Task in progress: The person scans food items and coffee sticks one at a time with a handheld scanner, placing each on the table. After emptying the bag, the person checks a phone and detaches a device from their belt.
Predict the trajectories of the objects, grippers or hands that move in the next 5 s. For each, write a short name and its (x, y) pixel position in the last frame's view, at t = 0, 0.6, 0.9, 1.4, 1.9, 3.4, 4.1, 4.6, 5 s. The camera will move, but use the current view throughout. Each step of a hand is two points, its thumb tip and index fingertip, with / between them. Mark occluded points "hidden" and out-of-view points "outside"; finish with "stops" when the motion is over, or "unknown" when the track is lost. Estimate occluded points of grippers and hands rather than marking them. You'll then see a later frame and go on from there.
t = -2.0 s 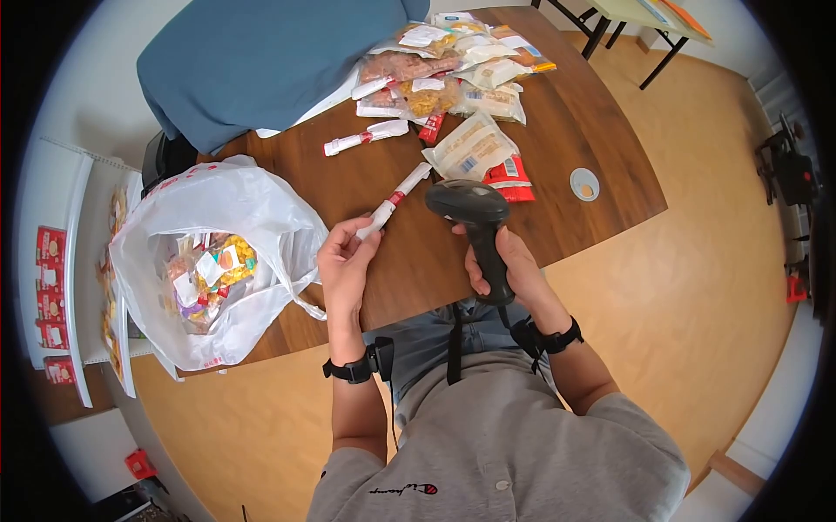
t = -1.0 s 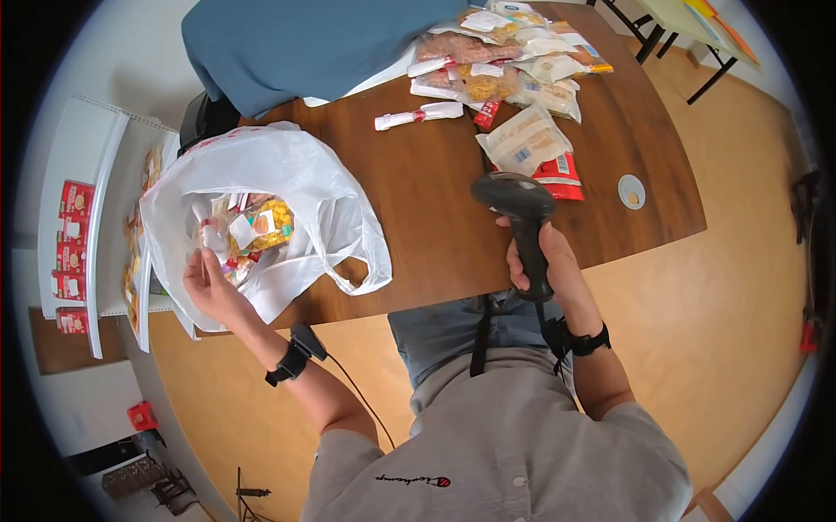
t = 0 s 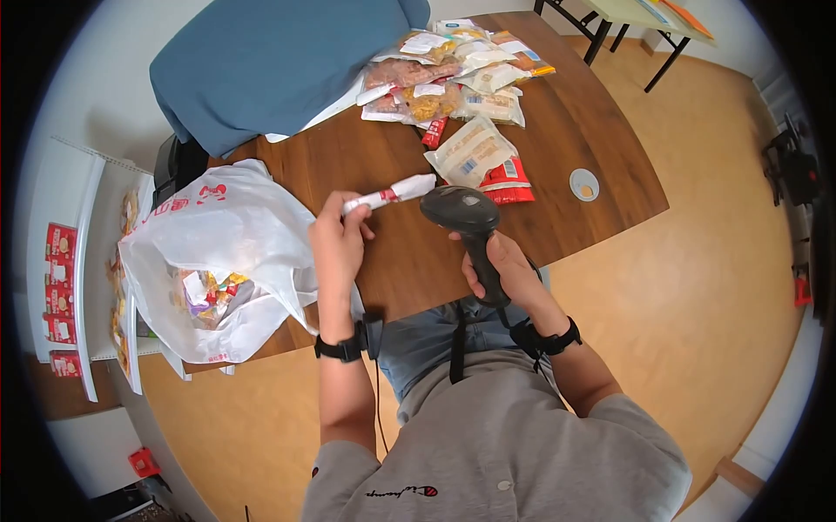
black handheld barcode scanner: (468, 227) (471, 229) (469, 226) (501, 230) (500, 226) (449, 246) (530, 251) (504, 237) (427, 254)
red coffee stick with white labels: (388, 196) (224, 283) hidden hidden hidden hidden hidden hidden hidden
beige wafer packet: (470, 151) (470, 151) (470, 151) (481, 148) (471, 152) (180, 257) (192, 244) stops
red snack packet: (506, 180) (506, 180) (506, 180) (506, 180) (506, 180) (506, 180) (509, 177) (381, 200) (381, 219)
left hand: (363, 207)/(362, 204) (230, 296)/(230, 287) (174, 271)/(176, 262) (469, 177)/(454, 142) (458, 182)/(439, 168) (171, 284)/(169, 284) (490, 188)/(471, 154) (384, 217)/(380, 221) (388, 252)/(381, 265)
right hand: (493, 232)/(454, 237) (497, 234)/(456, 237) (498, 229)/(454, 235) (532, 249)/(474, 231) (533, 243)/(476, 226) (478, 251)/(435, 256) (569, 272)/(502, 253) (538, 248)/(478, 244) (454, 259)/(418, 273)

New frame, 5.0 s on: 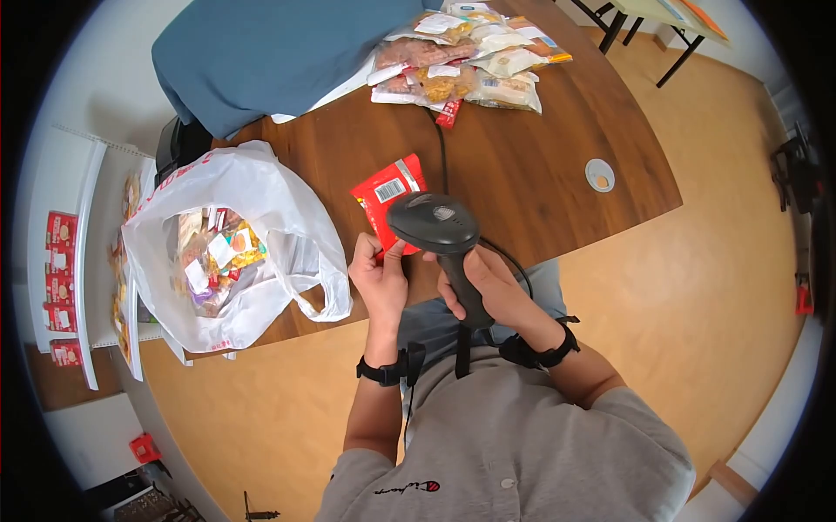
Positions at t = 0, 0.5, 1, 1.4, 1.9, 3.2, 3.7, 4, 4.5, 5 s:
black handheld barcode scanner: (441, 239) (482, 219) (499, 209) (516, 204) (516, 208) (481, 241) (466, 238) (500, 211) stops
red snack packet: (392, 202) (360, 228) (202, 210) stops
clear packet of yellow snacks with large white label: (439, 26) (439, 26) (439, 26) (439, 26) (431, 28) (390, 213) (389, 216) (328, 255) (239, 186) (239, 186)
left hand: (399, 236)/(391, 250) (363, 259)/(355, 264) (289, 206)/(282, 189) (404, 18)/(409, 38) (402, 18)/(399, 23) (358, 222)/(355, 226) (358, 226)/(353, 228) (278, 276)/(270, 272) (290, 185)/(299, 172) (436, 83)/(427, 104)
right hand: (471, 246)/(431, 259) (522, 217)/(456, 227) (537, 210)/(474, 215) (552, 209)/(489, 209) (551, 212)/(491, 212) (508, 249)/(472, 254) (491, 244)/(458, 252) (535, 204)/(478, 223) stops

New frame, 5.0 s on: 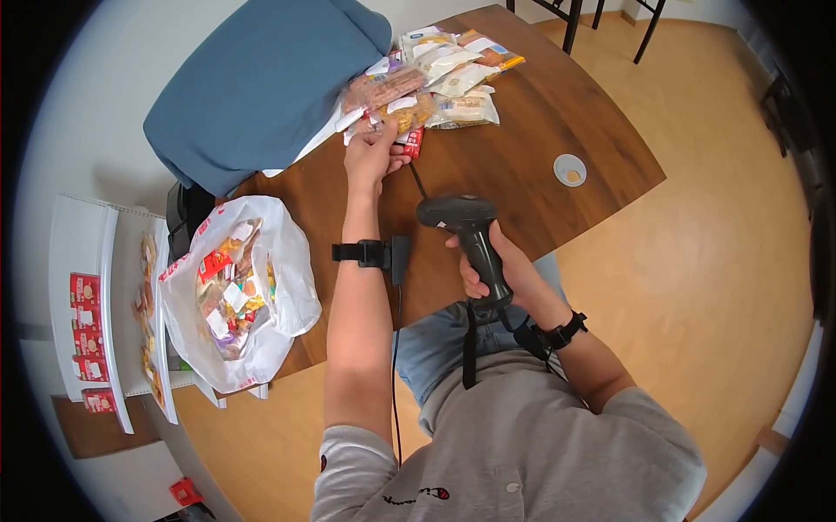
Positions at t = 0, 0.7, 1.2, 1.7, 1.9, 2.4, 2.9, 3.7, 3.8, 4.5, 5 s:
black handheld barcode scanner: (468, 230) (459, 234) (437, 250) (449, 236) (451, 237) (456, 238) (455, 236) (436, 242) (441, 233) (441, 225) (470, 216)
clear packet of golden snacks with small white label: (404, 112) (364, 194) (374, 240) (225, 268) hidden hidden hidden hidden hidden hidden hidden
red coffee stick with white labels: (351, 117) (351, 117) (351, 117) (351, 117) (351, 117) (359, 113) (377, 208) (374, 238) (364, 244) hidden hidden
red coffee stick with one white label: (414, 140) (414, 140) (414, 140) (414, 140) (414, 140) (414, 140) (414, 140) (414, 140) (414, 140) (414, 140) (424, 120)
left hand: (393, 119)/(391, 139) (366, 221)/(360, 242) (377, 266)/(370, 287) (218, 304)/(218, 296) (297, 238)/(286, 228) (350, 117)/(341, 119) (355, 233)/(352, 233) (350, 266)/(351, 266) (342, 274)/(342, 273) (339, 207)/(333, 204) (419, 147)/(408, 157)
right hand: (499, 219)/(451, 243) (491, 227)/(445, 252) (463, 249)/(426, 266) (484, 226)/(432, 253) (485, 227)/(434, 254) (490, 228)/(438, 253) (489, 230)/(437, 252) (459, 242)/(428, 258) (470, 225)/(428, 248) (473, 217)/(430, 240) (498, 212)/(450, 227)

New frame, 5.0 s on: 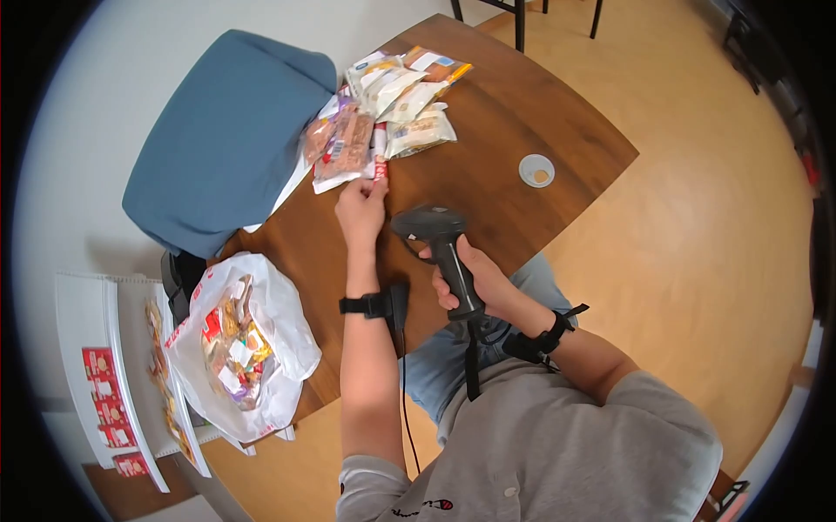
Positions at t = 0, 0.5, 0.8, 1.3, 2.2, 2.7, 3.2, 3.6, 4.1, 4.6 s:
black handheld barcode scanner: (439, 241) (430, 247) (417, 264) (416, 266) (428, 251) (427, 253) (410, 277) (418, 265) stops
red coffee stick with one white label: (380, 153) (363, 258) (356, 265) (351, 267) (222, 346) (222, 346) (222, 346) (222, 346) hidden hidden
clear packet with reddish-brown bar: (350, 141) (350, 141) (350, 141) (350, 141) (350, 147) (343, 204) (356, 282) (312, 308) hidden hidden
left hand: (382, 180)/(374, 191) (340, 290)/(342, 294) (326, 297)/(329, 299) (318, 306)/(322, 305) (362, 173)/(327, 158) (352, 229)/(320, 218) (375, 302)/(340, 294) (321, 331)/(283, 331) (249, 316)/(230, 316) (323, 127)/(302, 126)
right hand: (465, 233)/(422, 256) (453, 242)/(417, 264) (436, 263)/(415, 283) (435, 267)/(412, 282) (452, 248)/(417, 268) (451, 253)/(416, 271) (431, 284)/(412, 296) (441, 266)/(413, 283) stops

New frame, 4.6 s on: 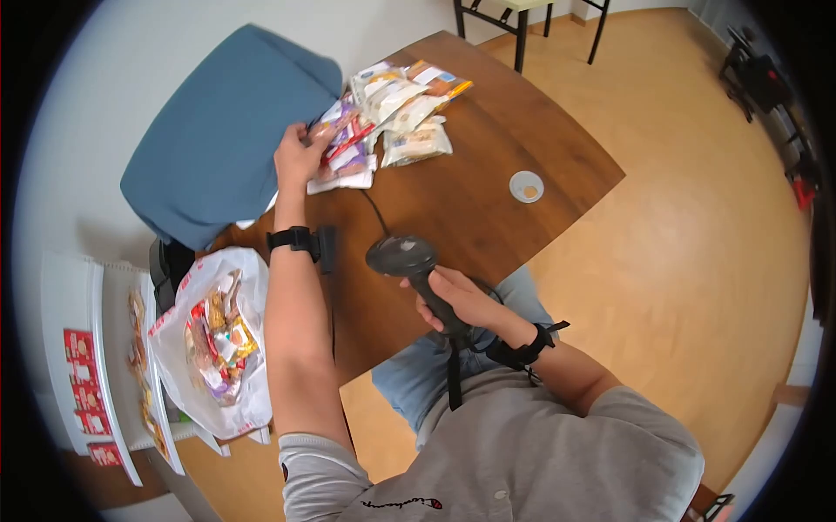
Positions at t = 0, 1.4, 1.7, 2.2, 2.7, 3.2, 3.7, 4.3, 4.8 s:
purple and clear snack packet: (325, 128) (353, 271) (354, 272) (231, 318) stops
red coffee stick: (351, 141) (351, 141) (351, 141) (351, 141) (351, 141) (350, 145) (342, 247) (345, 282) (208, 327)
left hand: (325, 130)/(304, 128) (351, 301)/(331, 285) (351, 301)/(332, 286) (244, 341)/(223, 344) (288, 233)/(271, 225) (336, 160)/(329, 151) (325, 269)/(324, 271) (328, 303)/(326, 299) (197, 350)/(185, 352)

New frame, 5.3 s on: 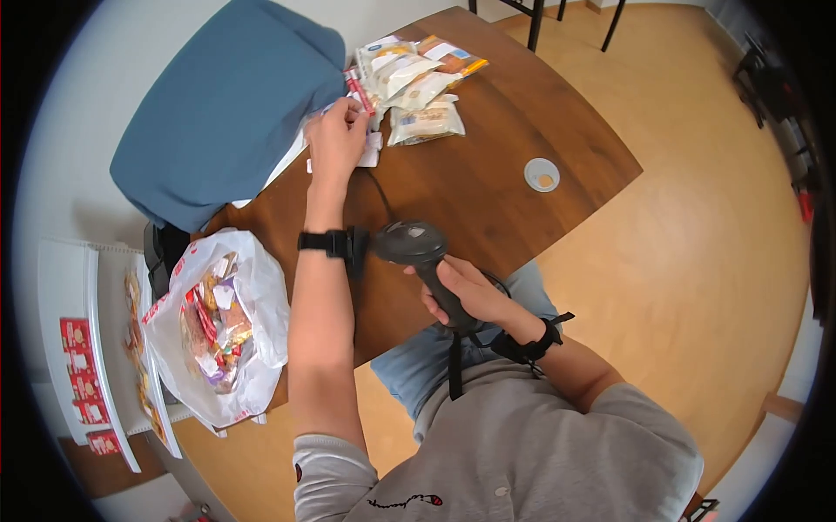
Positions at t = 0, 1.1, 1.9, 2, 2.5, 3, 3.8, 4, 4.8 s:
red coffee stick with one white label: (358, 91) (339, 258) (201, 311) (204, 308) (204, 308) (204, 308) (204, 308) (204, 308) hidden
purple and clear snack packet: (343, 142) (343, 142) (343, 142) (343, 142) (346, 138) (326, 182) (340, 263) (272, 291) (203, 318)
left hand: (366, 116)/(356, 113) (325, 286)/(323, 284) (197, 358)/(194, 349) (209, 333)/(203, 325) (329, 159)/(323, 126) (334, 204)/(306, 192) (347, 291)/(314, 274) (283, 317)/(241, 311) (308, 182)/(303, 165)

